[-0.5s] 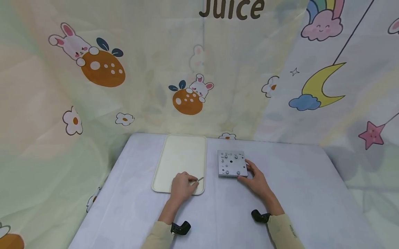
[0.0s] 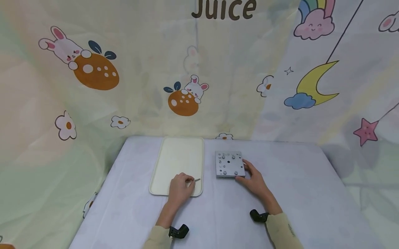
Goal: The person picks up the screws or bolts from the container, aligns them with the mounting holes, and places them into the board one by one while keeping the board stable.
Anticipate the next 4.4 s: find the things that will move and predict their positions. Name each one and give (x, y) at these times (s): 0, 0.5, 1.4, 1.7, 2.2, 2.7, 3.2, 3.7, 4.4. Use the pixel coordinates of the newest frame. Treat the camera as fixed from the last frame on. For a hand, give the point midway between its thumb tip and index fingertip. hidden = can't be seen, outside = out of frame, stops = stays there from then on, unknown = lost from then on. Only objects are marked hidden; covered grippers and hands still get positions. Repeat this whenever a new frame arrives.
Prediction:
small metal screw: (197, 180) (202, 170) (228, 149) (233, 150) (238, 152) stops
left hand: (195, 182) (204, 170) (231, 148) (236, 148) (240, 152) (240, 153) (241, 152) (241, 152) (233, 151)

